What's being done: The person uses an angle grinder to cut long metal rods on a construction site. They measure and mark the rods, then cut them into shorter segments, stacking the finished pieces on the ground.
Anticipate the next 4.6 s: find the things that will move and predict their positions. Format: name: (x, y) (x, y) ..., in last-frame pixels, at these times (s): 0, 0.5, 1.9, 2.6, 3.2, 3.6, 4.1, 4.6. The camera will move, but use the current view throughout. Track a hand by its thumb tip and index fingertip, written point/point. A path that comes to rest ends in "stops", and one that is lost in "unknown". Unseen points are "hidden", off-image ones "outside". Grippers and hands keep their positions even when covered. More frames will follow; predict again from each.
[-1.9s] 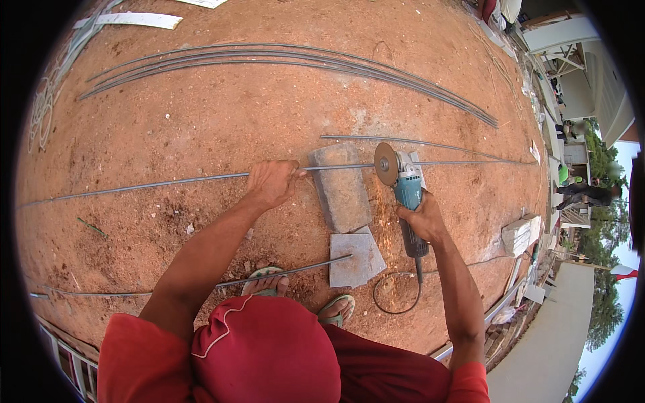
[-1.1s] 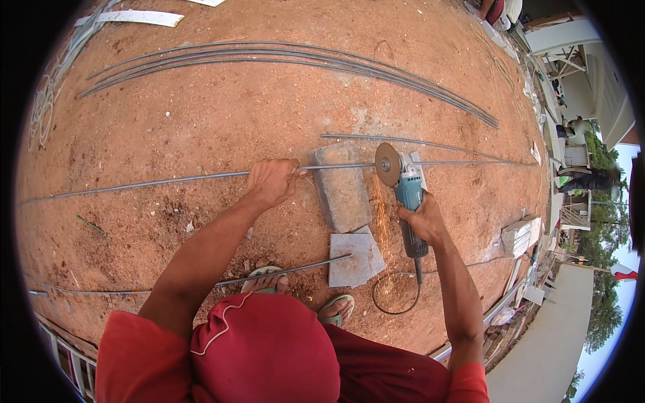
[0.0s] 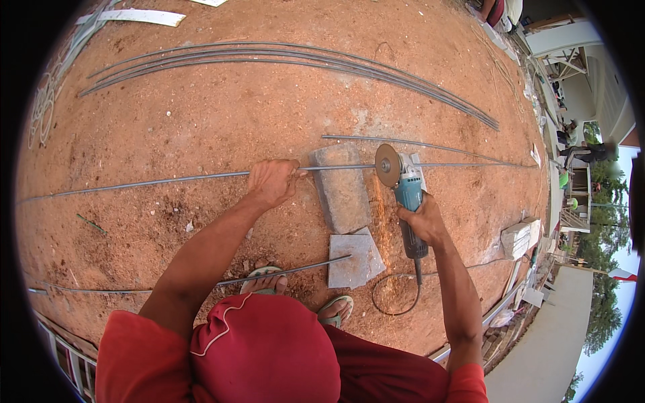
teal angle grinder: (408, 193) (408, 194) (449, 249) (460, 253) (456, 250) (456, 251) (439, 289) (439, 289)
long thin steel rod: (317, 168) (318, 168) (347, 161) (346, 157) (325, 160) (327, 159) (338, 156) (399, 120)
left hand: (301, 174)/(290, 176) (299, 174)/(289, 176) (286, 168)/(277, 171) (279, 163)/(271, 167) (283, 166)/(272, 168) (285, 166)/(270, 170) (288, 160)/(271, 165) (293, 117)/(263, 127)
right hand: (401, 210)/(405, 205) (401, 210)/(404, 205) (438, 248)/(439, 246) (447, 249)/(446, 250) (445, 247)/(444, 251) (447, 248)/(444, 251) (430, 177)/(441, 165) (442, 132)/(449, 131)

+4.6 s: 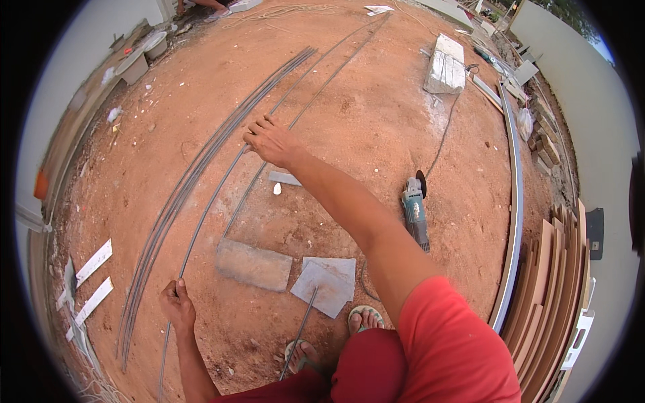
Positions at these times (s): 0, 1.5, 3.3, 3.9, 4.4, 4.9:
teal angle grinder: (414, 210) (414, 210) (450, 229) (452, 229) (451, 225) (463, 226)
long thin steel rod: (214, 196) (120, 79) (226, 244) (158, 179) (211, 218) (103, 132)
left hand: (181, 278)/(181, 299) (54, 283)/(50, 278) (207, 299)/(201, 314) (129, 278)/(129, 292) (184, 284)/(182, 301) (98, 278)/(104, 298)
right hand: (247, 150)/(252, 139) (140, 68)/(151, 60) (446, 236)/(458, 239) (441, 242)/(463, 237) (441, 241)/(458, 235) (454, 236)/(470, 233)

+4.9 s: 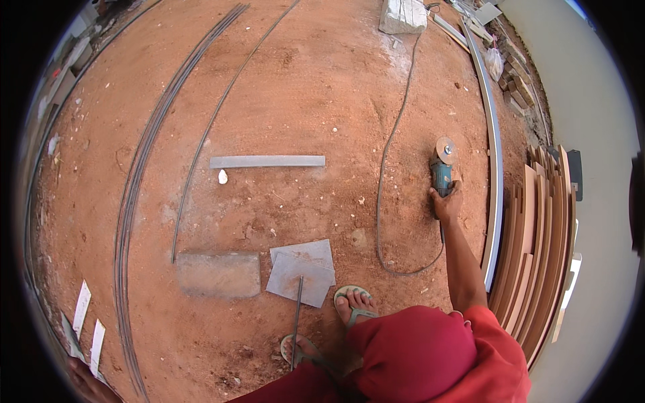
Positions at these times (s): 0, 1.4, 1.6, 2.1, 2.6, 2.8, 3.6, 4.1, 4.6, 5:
long thin steel rod: (30, 191) (164, 220) (104, 230) hidden (166, 309) (161, 264) (170, 168) (214, 172) (220, 134) (210, 117)
long thin steel rod: hidden hidden hidden hidden hidden hidden (160, 370) (149, 338) outside outside
left hand: (85, 348)/(99, 363) (156, 306)/(158, 315) (118, 341)/(125, 353) unknown
right hand: (432, 189)/(450, 184) (215, 159)/(198, 144) (134, 135)/(131, 119) unknown

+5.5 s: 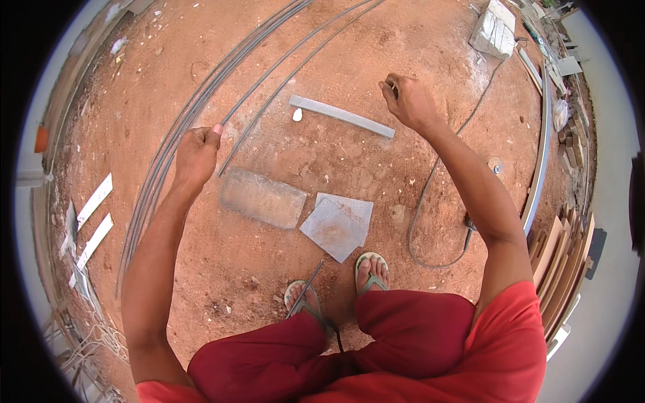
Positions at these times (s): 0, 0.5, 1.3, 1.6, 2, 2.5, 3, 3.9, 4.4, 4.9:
long thin steel rod: (257, 85) (240, 125) hidden hidden hidden hidden hidden outside (110, 394) (111, 386)
left hand: (218, 125)/(211, 150) (135, 296)/(141, 339) unknown
right hand: (383, 88)/(387, 90) (475, 330)/(477, 325) (566, 343)/(561, 348) (589, 293)/(581, 300) (588, 362)/(470, 374) unknown

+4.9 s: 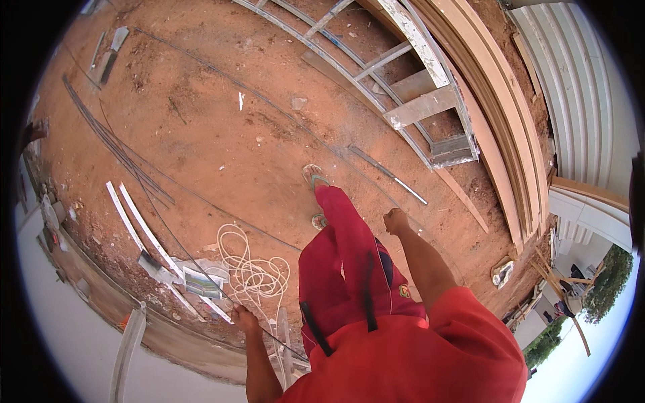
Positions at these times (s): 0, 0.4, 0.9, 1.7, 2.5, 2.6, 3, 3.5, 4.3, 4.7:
long thin steel rod: (181, 247) (205, 246) (218, 258) (171, 302) (166, 286) (172, 284) (150, 282) (132, 280) (132, 268) (136, 273)
metal bar with shiny pipe handle: (387, 173) (387, 173) (380, 165) hidden (268, 156) (206, 155) (110, 165) (97, 144) (85, 143) (89, 150)
left hand: (236, 304)/(243, 312) (250, 286)/(258, 294) (255, 285)/(262, 288) (188, 309)/(193, 302) (230, 325)/(244, 330) (236, 326)/(252, 331) (230, 354)/(244, 367) (213, 377)/(225, 393) (216, 384)/(230, 398) (215, 386)/(236, 398)
right hand: (384, 215)/(387, 219) (395, 192)/(402, 181) (401, 177)/(403, 170) (433, 227)/(442, 226) (288, 140)/(312, 134) (228, 138)/(256, 130) (120, 157)/(136, 137) (104, 137)/(112, 115) (91, 140)/(96, 119) (97, 147)/(103, 126)

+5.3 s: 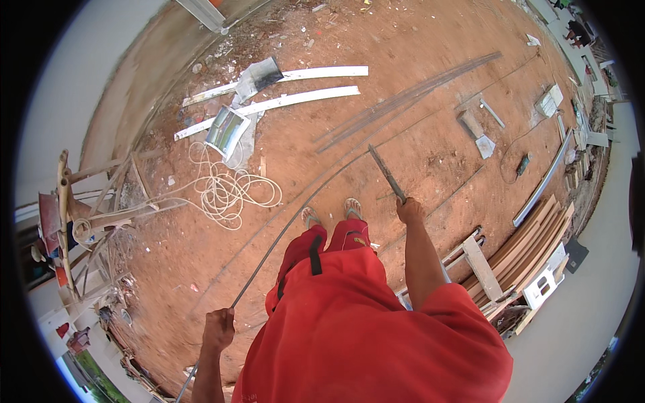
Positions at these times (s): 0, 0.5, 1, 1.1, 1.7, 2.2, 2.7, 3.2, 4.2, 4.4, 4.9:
long thin steel rod: (300, 210) (325, 212) (312, 217) (315, 222) (281, 241) (266, 237) (224, 229) (167, 217) (257, 197) (265, 184) (316, 204)
metal bar with shiny pipe handle: (402, 197) (442, 204) (388, 266) (370, 286) (336, 314) (343, 292) (328, 282) (325, 267) (279, 256) (278, 248) (283, 227)
left hand: (232, 310)/(230, 323) (213, 288)/(204, 300) (227, 276)/(222, 287) (232, 275)/(227, 287) (229, 279)/(222, 289) (229, 270)/(227, 278) (180, 256)/(176, 258) (72, 269)/(68, 272) (195, 284)/(192, 292) (199, 279)/(198, 287) (206, 269)/(204, 277)
right hand: (398, 198)/(407, 203) (437, 204)/(446, 214) (385, 268)/(380, 281) (368, 285)/(360, 296) (331, 315)/(328, 324) (339, 296)/(339, 305) (321, 286)/(330, 294) (318, 270)/(322, 279) (271, 265)/(281, 265) (270, 257)/(282, 255) (270, 227)/(275, 229)

